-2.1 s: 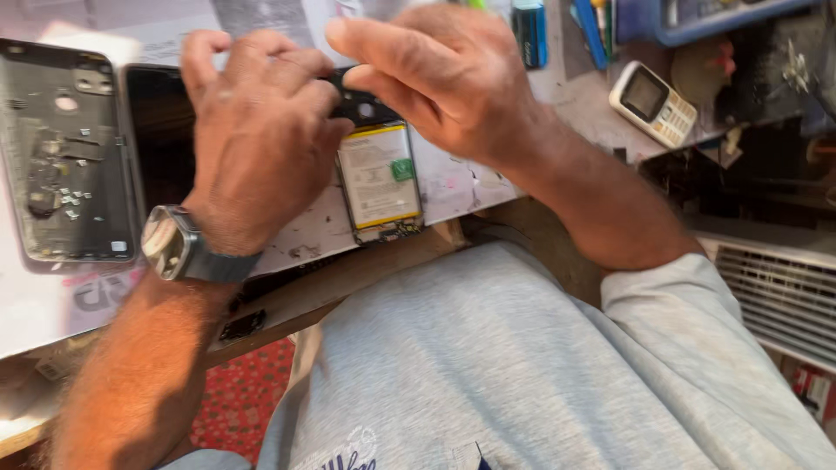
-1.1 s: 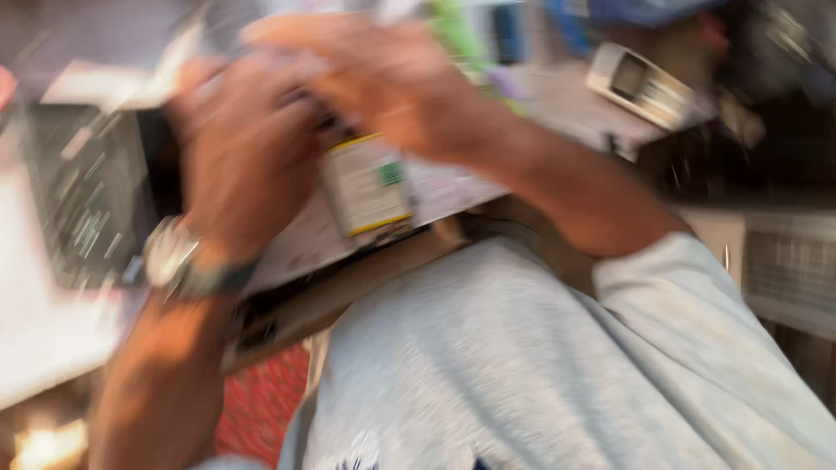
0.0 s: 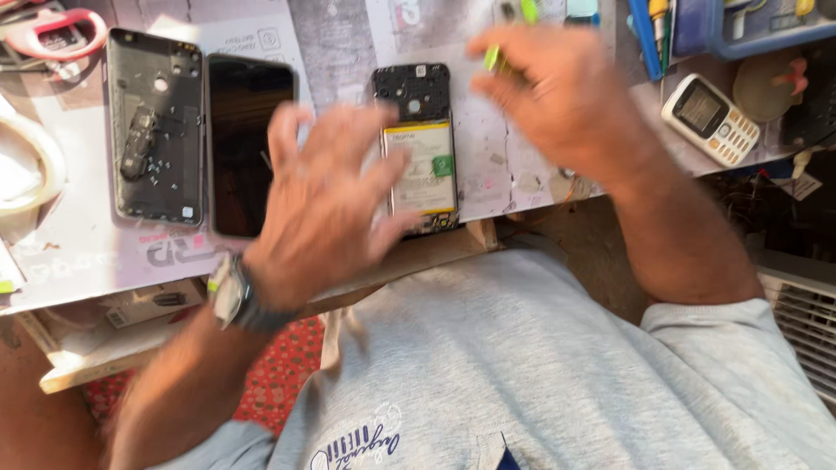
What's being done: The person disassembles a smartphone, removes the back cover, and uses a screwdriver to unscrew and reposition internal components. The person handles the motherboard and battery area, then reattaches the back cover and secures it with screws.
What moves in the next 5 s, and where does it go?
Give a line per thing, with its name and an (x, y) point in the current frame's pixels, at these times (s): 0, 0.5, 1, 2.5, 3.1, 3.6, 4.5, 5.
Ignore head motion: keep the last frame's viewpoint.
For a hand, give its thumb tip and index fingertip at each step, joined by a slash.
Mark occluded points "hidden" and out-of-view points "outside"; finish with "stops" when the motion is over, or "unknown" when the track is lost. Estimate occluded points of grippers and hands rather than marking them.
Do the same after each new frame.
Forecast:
green precision screwdriver: (499, 63) (468, 71) (543, 90) (536, 62) (526, 74) (489, 59) (219, 155) (93, 134)
left hand: (406, 215)/(401, 159) (401, 251)/(400, 215) (398, 142)/(393, 103) (383, 110)/(407, 100) (391, 83)/(404, 99) (417, 151)/(396, 92) unknown
right hand: (466, 79)/(469, 40) (439, 111)/(448, 66) (456, 130)/(458, 92) (474, 75)/(466, 78) (463, 87)/(458, 93) (440, 97)/(451, 72) (216, 150)/(200, 90) (81, 121)/(66, 103)

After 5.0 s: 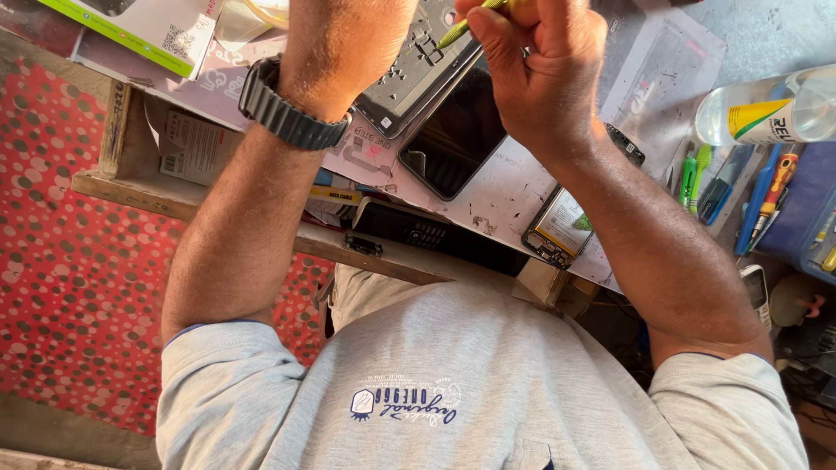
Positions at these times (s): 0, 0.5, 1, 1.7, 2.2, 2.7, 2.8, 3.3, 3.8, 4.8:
green precision screwdriver: (470, 22) (511, 23) (756, 90) (826, 98) (834, 175) (820, 186) (814, 185) (809, 181) (768, 175) (737, 171)
opened smartphone with exposed battery: (575, 209) (575, 209) (575, 209) (575, 209) (575, 209) (575, 209) (575, 209) (575, 209) (582, 189) (577, 194)
right hand: (472, 8)/outside (516, 23)/outside (818, 90)/outside outside outside (832, 204)/outside (825, 200)/outside (815, 197)/outside (771, 194)/outside (727, 168)/(783, 162)

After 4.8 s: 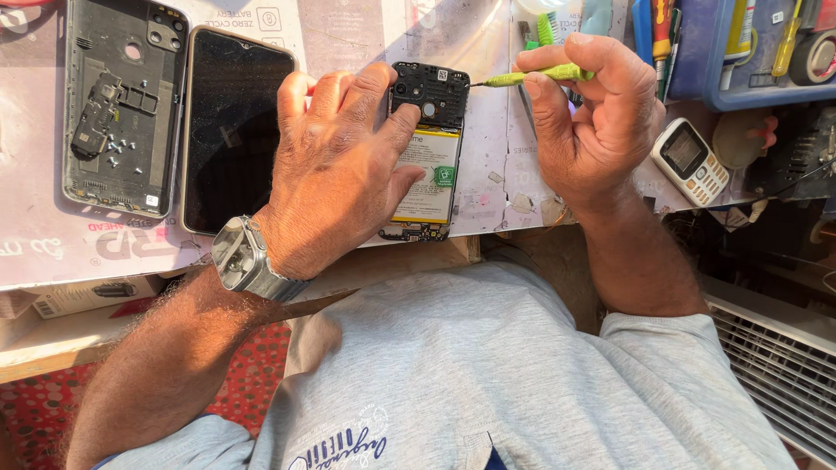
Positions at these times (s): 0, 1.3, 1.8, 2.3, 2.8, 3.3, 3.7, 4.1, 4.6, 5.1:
green precision screwdriver: (538, 76) (520, 76) (502, 75) (507, 61) (491, 34) (100, 123) (101, 121) (154, 89) (283, 40) (327, 73)
opened smartphone with exposed battery: (425, 153) (423, 151) (423, 152) (422, 149) (407, 160) (418, 166) stops
left hand: (420, 179)/(413, 111) (418, 174)/(412, 115) (420, 173)/(412, 109) (421, 169)/(410, 104) (359, 107)/(353, 96) unknown
right hand: (529, 74)/(579, 44) (505, 70)/(523, 30) (497, 63)/(516, 26) (494, 45)/(515, 7) (477, 27)/outside (75, 94)/(73, 84) (79, 99)/(77, 87) (151, 84)/(123, 24) (277, 50)/outside (345, 49)/(346, 31)

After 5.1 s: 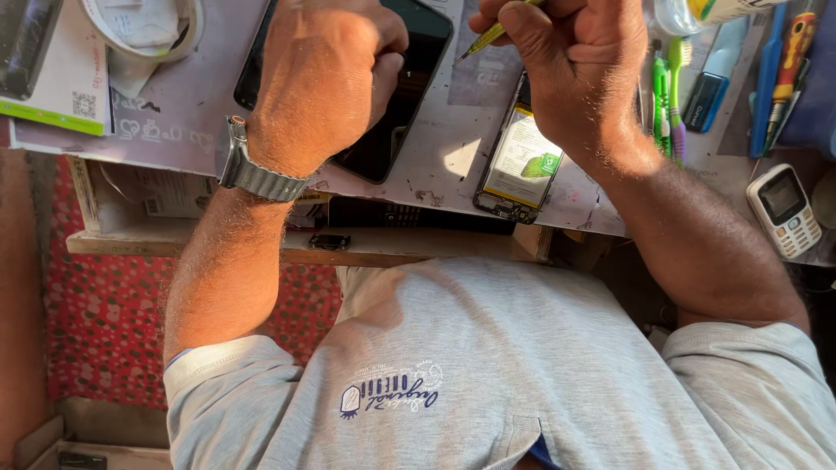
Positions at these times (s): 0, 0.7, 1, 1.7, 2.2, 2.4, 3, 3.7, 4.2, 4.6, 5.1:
green precision screwdriver: (494, 33) (565, 50) (593, 63) (613, 107) (406, 69) (396, 73) (501, 20) (560, 41) (544, 46) (550, 54) (619, 50)
left hand: (386, 59)/(386, 58) (400, 75)/(392, 69) (396, 47)/(400, 55) (358, 67)/(357, 71) (317, 43)/(307, 44) (315, 48)/(304, 41) (448, 73)/(443, 49) (500, 74)/(501, 70) (496, 75)/(494, 69) (436, 62)/(430, 74) (456, 61)/(442, 66)
right hand: (518, 14)/outside (584, 40)/outside (591, 74)/(648, 9) (571, 110)/(586, 110) (404, 78)/(409, 68) (429, 51)/(426, 56) (476, 44)/(481, 73) (522, 57)/(511, 71) (505, 61)/(501, 81) (524, 71)/(528, 85) (608, 50)/outside

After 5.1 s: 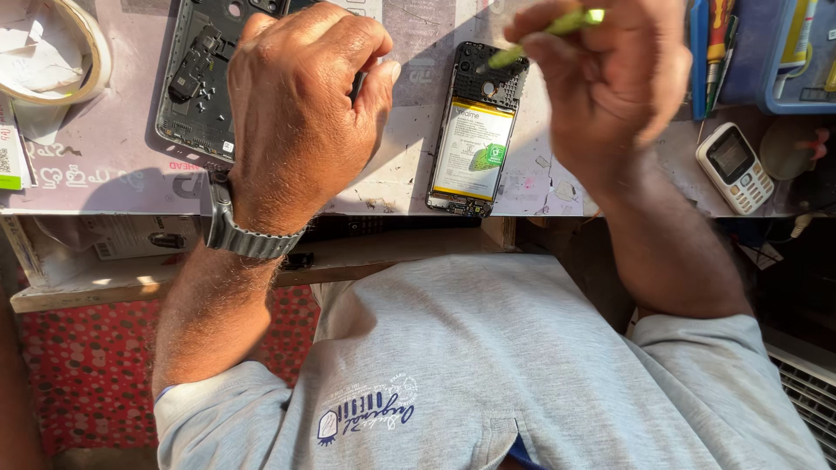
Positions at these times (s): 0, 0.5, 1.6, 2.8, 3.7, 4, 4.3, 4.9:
green precision screwdriver: (546, 37) (499, 7) (560, 6) (575, 33) (582, 54) (557, 71) (552, 69) (547, 77)
left hand: (387, 64)/(372, 71) (370, 53)/(364, 60) (470, 71)/(454, 63) (476, 77)/(449, 76) (443, 117)/(434, 71) (452, 134)/(447, 74) (453, 129)/(451, 100) (451, 136)/(439, 103)
right hand: (537, 37)/outside (499, 2)/outside outside (587, 29)/outside (586, 57)/(651, 3) (559, 81)/(611, 31) (542, 85)/(588, 33) (561, 89)/(614, 38)

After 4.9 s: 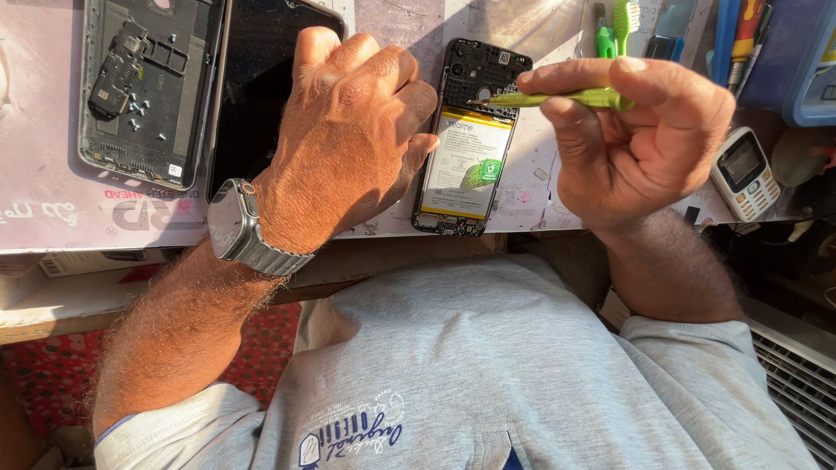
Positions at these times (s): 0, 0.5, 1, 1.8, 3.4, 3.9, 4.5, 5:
green precision screwdriver: (549, 99) (530, 97) (516, 99) (484, 105) (479, 94) (353, 65) (177, 26) (404, 8)
opened smartphone with exposed battery: (470, 137) (470, 138) (471, 139) (467, 146) (460, 159) stops
left hand: (436, 146)/(422, 109) (440, 144)/(423, 107) (441, 140)/(421, 110) (444, 139)/(421, 108) (383, 95)/(368, 77) outside (195, 80)/(155, 51) (310, 72)/(296, 85)
right hand: (563, 112)/(631, 61) (531, 106)/(591, 62) (497, 106)/(540, 52) (484, 102)/(502, 60) (464, 74)/(485, 31) unknown

